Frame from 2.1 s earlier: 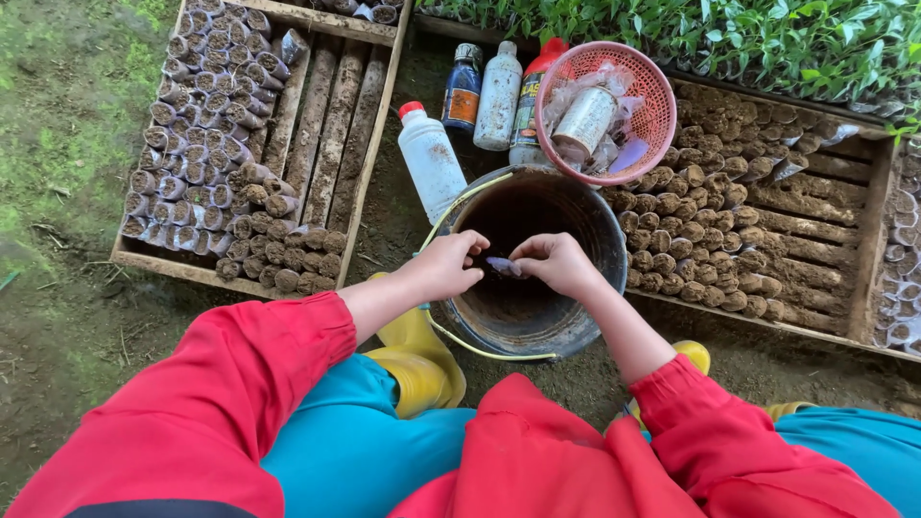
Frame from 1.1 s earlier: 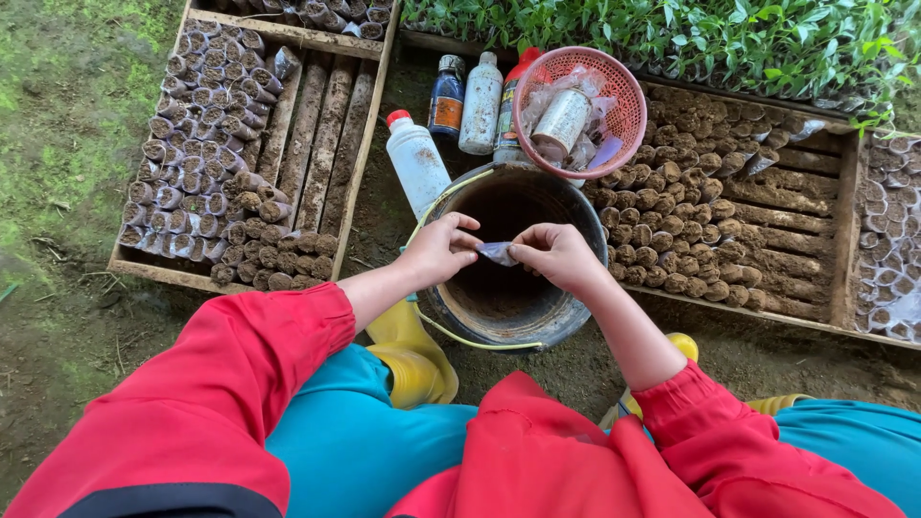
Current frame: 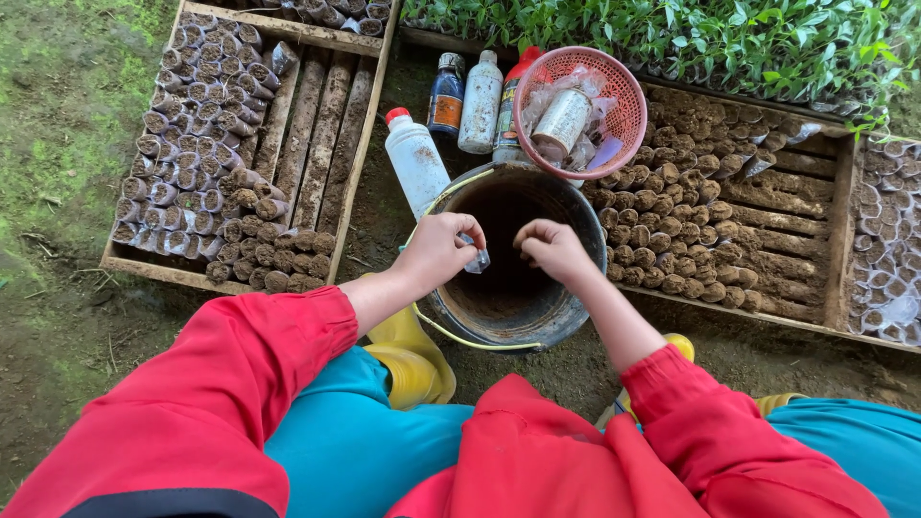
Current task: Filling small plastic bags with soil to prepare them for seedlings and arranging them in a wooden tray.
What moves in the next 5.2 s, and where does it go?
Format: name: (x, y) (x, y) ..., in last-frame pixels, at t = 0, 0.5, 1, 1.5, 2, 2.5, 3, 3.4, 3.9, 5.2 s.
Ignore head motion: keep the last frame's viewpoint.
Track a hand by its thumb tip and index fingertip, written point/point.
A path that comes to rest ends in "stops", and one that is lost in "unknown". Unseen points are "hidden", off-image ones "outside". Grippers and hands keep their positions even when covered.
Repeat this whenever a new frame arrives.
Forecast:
right hand: (526, 244)/(517, 241) (495, 307)/(501, 282) (504, 312)/(493, 304) (485, 268)/(496, 253) (495, 254)/(499, 244) (491, 268)/(485, 247) (500, 262)/(487, 242) (496, 276)/(488, 262) (494, 306)/(515, 301) (489, 265)/(482, 234)

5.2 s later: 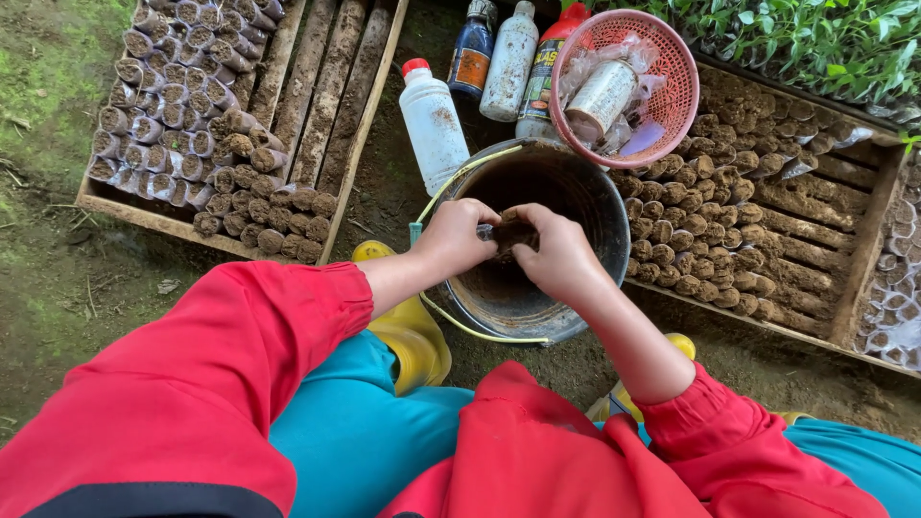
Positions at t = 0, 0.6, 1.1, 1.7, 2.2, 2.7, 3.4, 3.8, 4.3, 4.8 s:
left hand: (486, 244)/(499, 228) (497, 245)/(508, 222) (503, 249)/(518, 210) (501, 243)/(512, 205) (512, 254)/(514, 214) (509, 259)/(514, 222) (507, 257)/(515, 216) (507, 261)/(517, 219) (502, 260)/(513, 215) (497, 260)/(512, 207)
right hand: (513, 250)/(509, 215) (508, 226)/(510, 220) (521, 230)/(521, 206) (489, 265)/(496, 257) (524, 269)/(526, 252) (537, 249)/(520, 218) (539, 254)/(511, 206) (523, 260)/(514, 238) (524, 259)/(514, 248) (537, 252)/(531, 238)

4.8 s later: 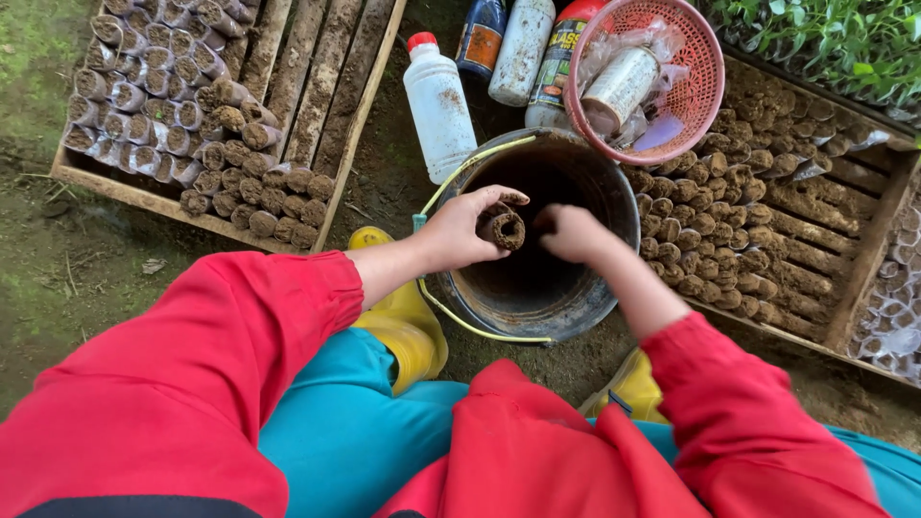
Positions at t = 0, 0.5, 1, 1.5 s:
left hand: (508, 251)/(527, 197) (506, 258)/(522, 222) (503, 258)/(515, 217) (509, 257)/(505, 243)
right hand: (543, 241)/(538, 226) (488, 288)/(486, 269) (566, 169)/(551, 178) (552, 167)/(542, 207)

